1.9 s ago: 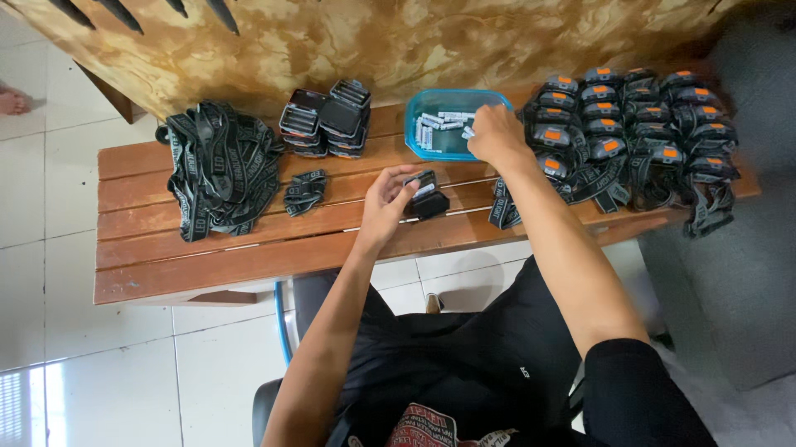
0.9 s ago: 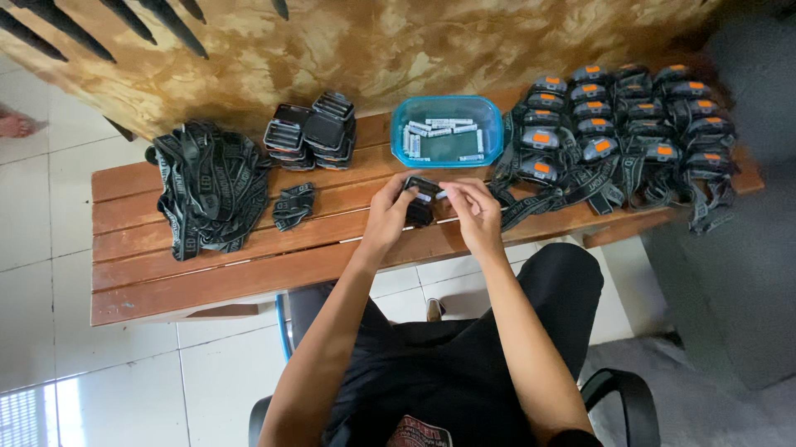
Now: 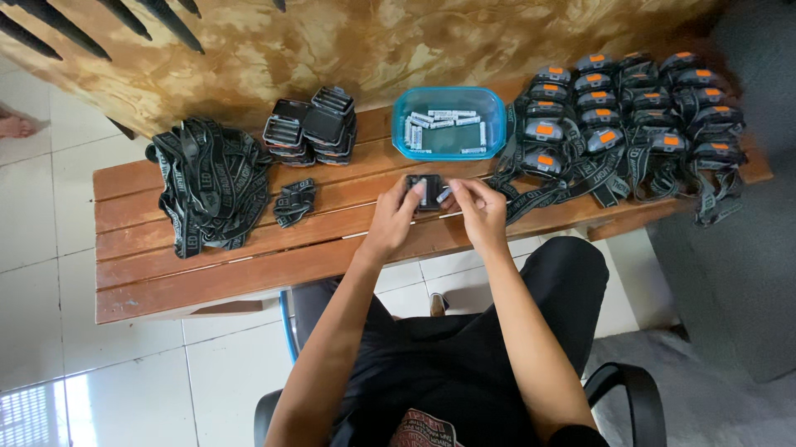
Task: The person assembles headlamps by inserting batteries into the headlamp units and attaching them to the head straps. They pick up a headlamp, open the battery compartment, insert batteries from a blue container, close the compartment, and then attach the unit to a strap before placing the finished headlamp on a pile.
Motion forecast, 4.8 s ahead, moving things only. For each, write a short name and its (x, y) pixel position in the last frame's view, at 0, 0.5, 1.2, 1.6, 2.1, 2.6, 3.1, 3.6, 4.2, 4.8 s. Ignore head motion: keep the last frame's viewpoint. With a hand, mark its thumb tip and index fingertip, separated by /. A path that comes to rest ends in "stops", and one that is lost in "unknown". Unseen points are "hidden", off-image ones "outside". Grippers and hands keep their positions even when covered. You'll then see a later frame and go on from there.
white AAA battery: (444, 195) (435, 199) (430, 195) (433, 198) (432, 199) (426, 189) stops
left hand: (422, 184)/(422, 195) (433, 186)/(433, 188) (415, 178)/(422, 199) (417, 180)/(423, 201) (417, 178)/(421, 206) (437, 197)/(421, 180) (421, 187)/(417, 177) (425, 190)/(422, 172) (422, 186)/(420, 180) (418, 184)/(413, 185)
right hand: (452, 182)/(444, 182) (441, 193)/(444, 188) (438, 203)/(437, 191) (441, 199)/(438, 195) (443, 200)/(444, 194) (435, 186)/(441, 175) (437, 188)/(432, 174) (432, 193)/(423, 182) (431, 188)/(425, 182) (427, 193)/(428, 186)

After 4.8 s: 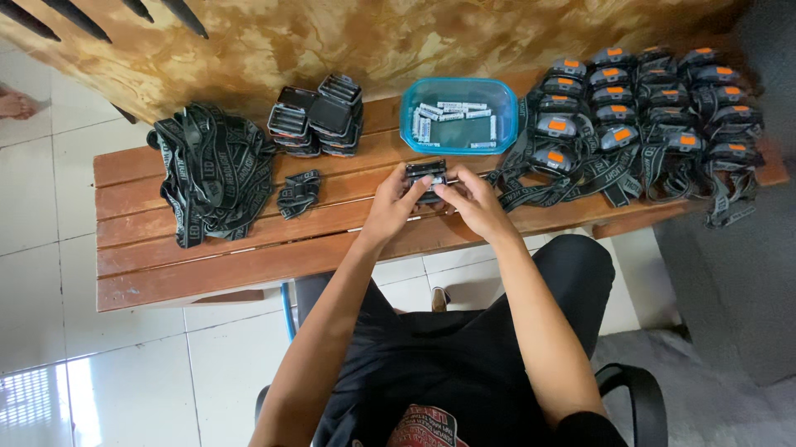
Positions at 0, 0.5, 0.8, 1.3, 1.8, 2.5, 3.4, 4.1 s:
gray and black headlamp unit: (428, 180) (426, 180) (425, 181) (429, 187) (433, 185) (408, 172) stops
white AAA battery: (434, 181) (431, 185) (433, 186) (435, 191) (434, 188) (418, 176) (413, 171) (421, 170)
white AAA battery: hidden hidden hidden hidden hidden (467, 116) (431, 178) (430, 176)
left hand: (427, 179)/(422, 180) (426, 176)/(425, 175) (428, 177)/(425, 173) (431, 184)/(430, 178) (428, 180)/(427, 181) (426, 168)/(417, 168) (414, 177)/(414, 152) (428, 179)/(417, 185)
right hand: (436, 189)/(438, 182) (437, 184)/(440, 183) (442, 177)/(438, 180) (441, 184)/(444, 180) (441, 185)/(446, 175) (463, 119)/(457, 115) (431, 181)/(440, 175) (429, 193)/(425, 185)

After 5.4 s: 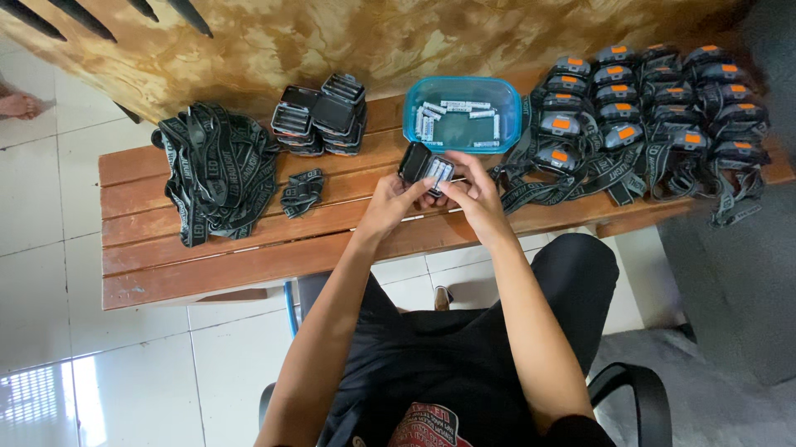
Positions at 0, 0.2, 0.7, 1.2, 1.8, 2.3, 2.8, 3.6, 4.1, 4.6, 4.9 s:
gray and black headlamp unit: (428, 169) (432, 173) (433, 173) (434, 173) (432, 172) (437, 174) (435, 178) (440, 183) (460, 176) stops
left hand: (433, 180)/(430, 185) (438, 188)/(436, 189) (442, 198)/(438, 183) (430, 183)/(434, 181) (429, 180)/(434, 177) (414, 166)/(434, 177) (451, 200)/(440, 158) (447, 208)/(430, 170) (369, 169)/(384, 169) (389, 169)/(401, 179) (399, 169)/(406, 180)
right hand: (439, 183)/(447, 154) (443, 186)/(449, 161) (433, 178)/(452, 171) (437, 179)/(448, 167) (442, 182)/(446, 166) (444, 180)/(449, 164) (448, 175)/(448, 158) (428, 192)/(443, 166) (442, 185)/(466, 156) stops

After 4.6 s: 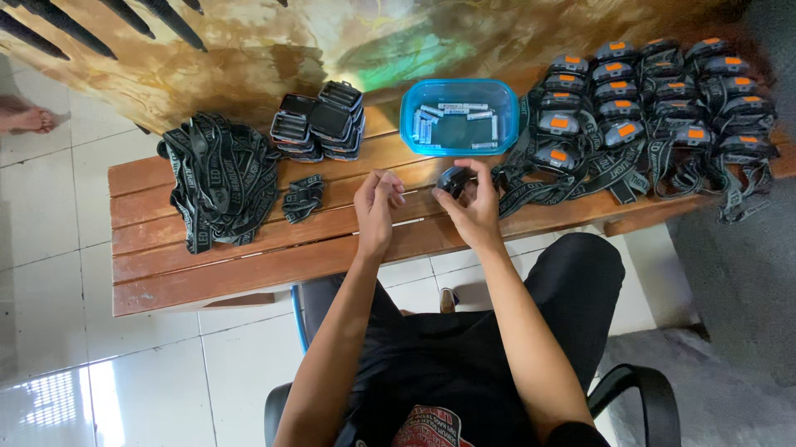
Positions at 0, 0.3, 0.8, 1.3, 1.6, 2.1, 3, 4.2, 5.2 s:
gray and black headlamp unit: (454, 181) (454, 181) (452, 184) (452, 183) (455, 184) (449, 183) (448, 184) (437, 188) (437, 188)
black lettered head strap: hidden hidden hidden hidden hidden hidden (215, 220) (407, 286) (405, 273)
left hand: (387, 174)/(399, 184) (396, 174)/(403, 185) (398, 175)/(404, 185) (397, 174)/(403, 185) (398, 174)/(403, 185) (368, 196)/(360, 180) (231, 210)/(215, 211) (411, 273)/(429, 259) (400, 286)/(403, 247)
right hand: (436, 190)/(459, 162) (438, 190)/(462, 160) (433, 196)/(462, 159) (433, 196)/(459, 161) (433, 194)/(458, 160) (436, 190)/(457, 169) (439, 189)/(458, 169) (432, 295)/(417, 264) (460, 287)/(458, 277)

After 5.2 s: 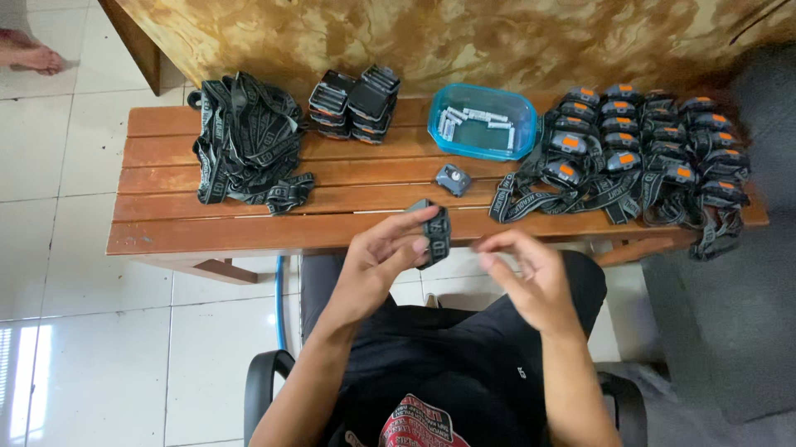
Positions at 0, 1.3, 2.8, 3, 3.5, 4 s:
black lettered head strap: (433, 233) (456, 314) (452, 322) (460, 314) (465, 286) (490, 298)
left hand: (427, 244)/(435, 210) (470, 333)/(471, 294) (435, 300)/(440, 262) (451, 309)/(458, 271) (370, 281)/(359, 230) (425, 310)/(420, 260)
right hand: (478, 259)/(476, 250) (489, 301)/(489, 282) (500, 360)/(490, 288) (455, 356)/(449, 295) (542, 312)/(545, 284) (574, 313)/(573, 298)

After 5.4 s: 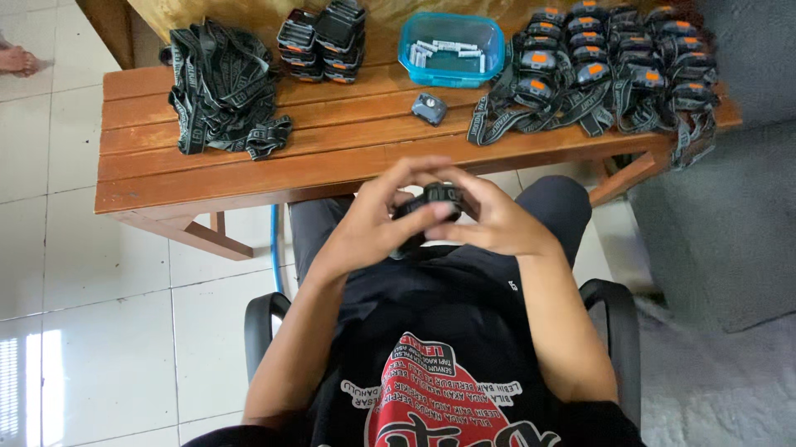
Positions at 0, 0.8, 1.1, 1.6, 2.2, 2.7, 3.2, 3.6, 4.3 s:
black lettered head strap: (429, 209) (441, 166) (440, 149) (417, 151) (412, 137) (426, 126) (461, 135) (446, 142) (433, 139)
left hand: (447, 209)/(450, 154) (460, 169)/(473, 145) (428, 154)/(434, 135) (410, 138)/(414, 126) (393, 138)/(389, 127) (430, 126)/(423, 110) (438, 121)/(428, 102) (407, 95)/(414, 122) (430, 103)/(434, 95)
right hand: (427, 237)/(415, 180) (439, 182)/(445, 123) (475, 136)/(458, 122) (411, 156)/(412, 126) (439, 121)/(432, 114) (434, 121)/(433, 112) (482, 111)/(475, 95) (457, 121)/(456, 111) (441, 122)/(445, 115)

